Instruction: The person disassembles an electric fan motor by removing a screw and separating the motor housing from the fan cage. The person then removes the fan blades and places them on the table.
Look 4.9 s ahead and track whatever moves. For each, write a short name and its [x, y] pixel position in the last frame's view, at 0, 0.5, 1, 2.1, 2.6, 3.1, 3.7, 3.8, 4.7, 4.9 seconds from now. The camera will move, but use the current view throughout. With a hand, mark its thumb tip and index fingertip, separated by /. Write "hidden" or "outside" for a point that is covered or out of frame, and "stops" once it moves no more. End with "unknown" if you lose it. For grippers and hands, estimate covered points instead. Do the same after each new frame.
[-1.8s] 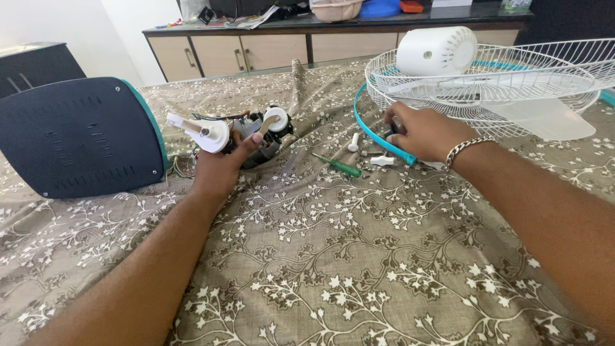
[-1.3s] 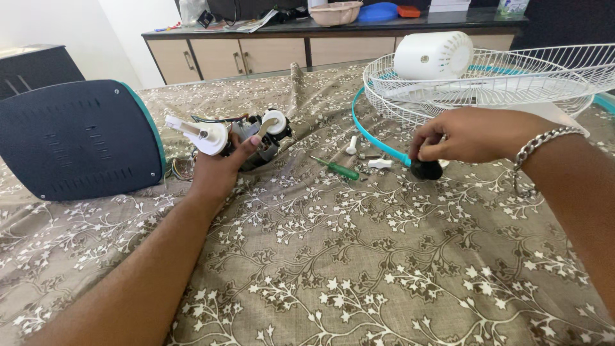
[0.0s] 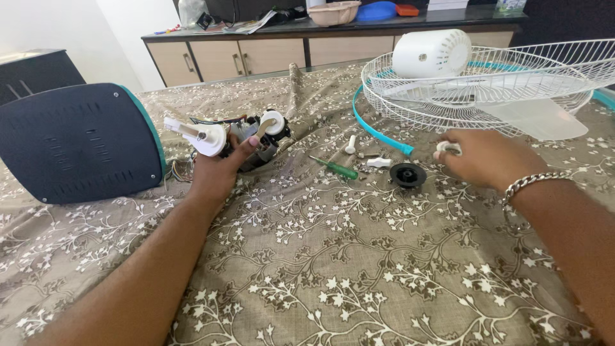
white plastic ring nut: [447, 150] [465, 159] stops
green screwdriver: [337, 168] [337, 168] [337, 168] [337, 168] [337, 168] [337, 168] [337, 168] [333, 167] [322, 179] [322, 179]
bolt with white wing head: [379, 162] [379, 162] [373, 165] [384, 151] hidden hidden hidden hidden hidden hidden
right hand: [441, 158]/[447, 146] [400, 153]/[404, 151] [373, 169]/[388, 155] [384, 155]/[374, 147] [391, 149]/[382, 146] [357, 148]/[351, 142] [386, 165]/[367, 159] [359, 179]/[351, 160] [328, 140]/[326, 130] [313, 153]/[312, 148]

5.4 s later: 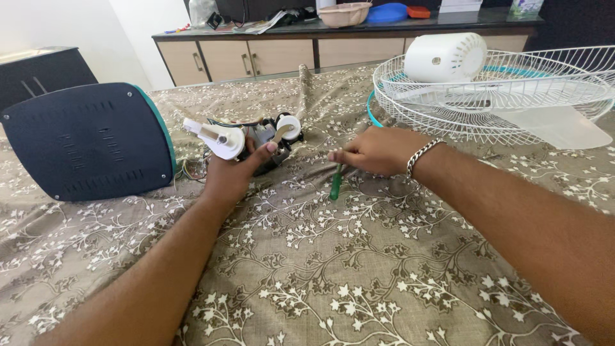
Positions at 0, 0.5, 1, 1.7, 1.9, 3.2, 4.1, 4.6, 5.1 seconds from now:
fan motor with white bracket: [258, 142] [262, 140] [244, 129] [213, 106] [230, 110] [275, 133] [268, 140] stops
curved brass link: [282, 133] [289, 133] [265, 114] [233, 87] [252, 91] [300, 124] [293, 133] stops
left hand: [272, 147]/[251, 156] [279, 148]/[257, 149] [259, 129]/[240, 124] [230, 97]/[206, 112] [247, 103]/[225, 112] [296, 137]/[276, 134] [286, 147]/[269, 142] [287, 149]/[270, 148] [286, 148]/[268, 143]
right hand: [333, 157]/[351, 164] [332, 169]/[337, 144] [324, 170]/[331, 148] [283, 175]/[285, 169] [317, 145]/[321, 146] [407, 118]/[398, 91] [408, 156]/[404, 151] [419, 147]/[402, 150] [429, 161]/[406, 159]

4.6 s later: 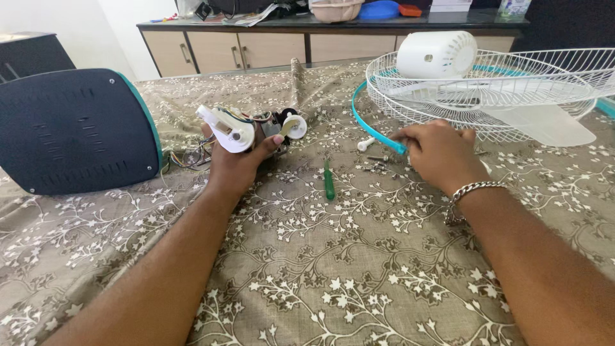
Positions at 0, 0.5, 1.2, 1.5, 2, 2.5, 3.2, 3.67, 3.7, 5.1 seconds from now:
fan motor with white bracket: [261, 133] [258, 133] [251, 132] stops
curved brass link: [286, 128] [284, 127] [276, 123] stops
left hand: [278, 142]/[260, 141] [277, 141]/[259, 136] [269, 136]/[252, 140] [269, 136]/[246, 146] [265, 134]/[249, 138] [266, 136]/[248, 141] [266, 136]/[253, 131] [266, 137]/[250, 139] [266, 136]/[250, 140] [266, 137]/[251, 133]
right hand: [408, 142]/[392, 145] [418, 156]/[395, 155] [400, 161]/[389, 152] [418, 152]/[409, 151] [410, 150]/[400, 146] [428, 139]/[429, 139] [412, 148]/[426, 148] [402, 149]/[426, 131] [402, 149]/[427, 131] [415, 144]/[416, 133]

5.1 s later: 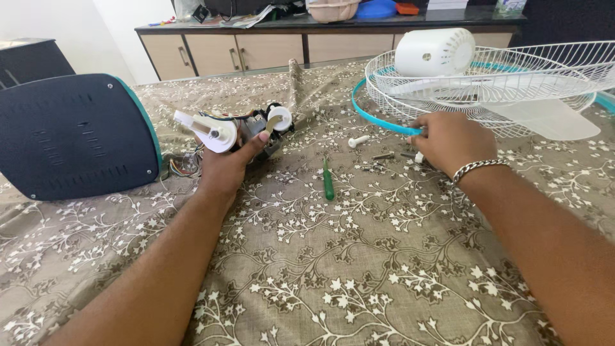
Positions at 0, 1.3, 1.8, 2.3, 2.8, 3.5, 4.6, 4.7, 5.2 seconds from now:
fan motor with white bracket: [246, 133] [252, 132] [252, 132] [252, 133] [252, 133] [252, 132] [260, 139] [262, 141] [267, 144]
curved brass link: [272, 123] [278, 127] [277, 128] [277, 129] [277, 129] [277, 129] [285, 148] [285, 172] [285, 172]
left hand: [264, 137]/[249, 134] [272, 142]/[254, 141] [273, 144]/[259, 136] [274, 144]/[257, 137] [273, 143]/[257, 136] [273, 144]/[255, 136] [276, 158]/[264, 137] [277, 163]/[272, 149] [274, 141]/[262, 139]
right hand: [414, 142]/[416, 130] [292, 174]/[293, 170] [380, 143]/[380, 135] [380, 158]/[381, 152] [385, 147]/[387, 144] [359, 162]/[359, 153] [306, 185]/[279, 147] [297, 184]/[283, 149] [305, 164]/[315, 130]

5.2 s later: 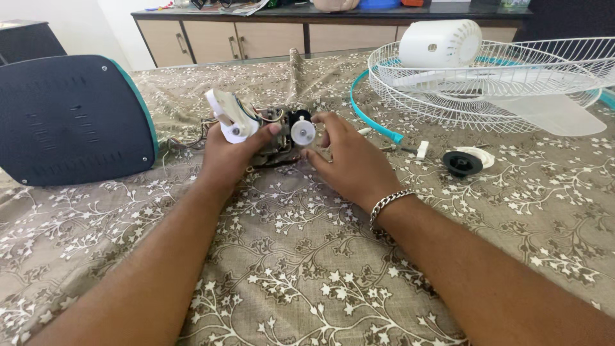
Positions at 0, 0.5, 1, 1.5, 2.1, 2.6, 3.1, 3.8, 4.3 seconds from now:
fan motor with white bracket: [267, 132] [250, 130] [247, 136] [245, 136] [247, 134] [249, 130] [249, 128] [251, 120] [250, 121]
curved brass link: [285, 161] [285, 161] [285, 161] [285, 161] [285, 161] [285, 161] [285, 161] [268, 166] hidden
left hand: [275, 129]/[262, 127] [244, 114]/[234, 113] [222, 109]/[221, 116] [220, 109]/[225, 124] [221, 110]/[227, 122] [225, 113]/[229, 117] [234, 115]/[239, 122] [253, 117]/[237, 126] [251, 118]/[243, 121]
right hand: [306, 154]/[317, 119] [291, 163]/[295, 139] [295, 171]/[292, 137] [291, 185]/[282, 144] [288, 189]/[289, 146] [293, 184]/[297, 132] [293, 183]/[298, 129] [283, 185]/[284, 166] [260, 189]/[242, 173]

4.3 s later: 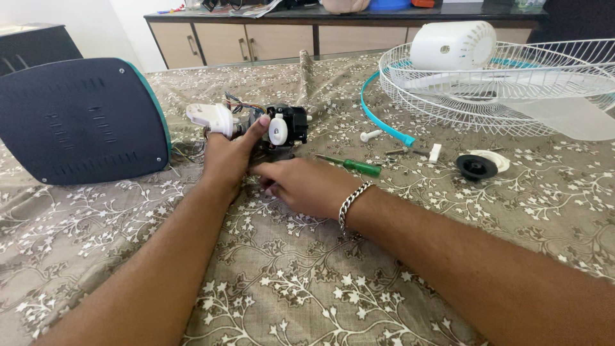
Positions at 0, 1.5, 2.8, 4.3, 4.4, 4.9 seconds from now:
fan motor with white bracket: [261, 125] [261, 123] [266, 132] [261, 142] [258, 141] [255, 137]
white oscillation knob pin: [370, 136] hidden hidden [320, 126] [299, 133] [293, 138]
curved brass link: hidden [350, 118] [407, 124] stops
left hand: [263, 121]/[254, 125] [266, 122]/[235, 119] [267, 129]/[208, 110] [249, 130]/[216, 131] [279, 146]/[231, 139] [259, 153]/[236, 123]
right hand: [271, 191]/[253, 176] [342, 122]/[350, 116] [313, 166]/[314, 115] [319, 114]/[322, 115] [304, 120]/[307, 121] [293, 142]/[298, 137]

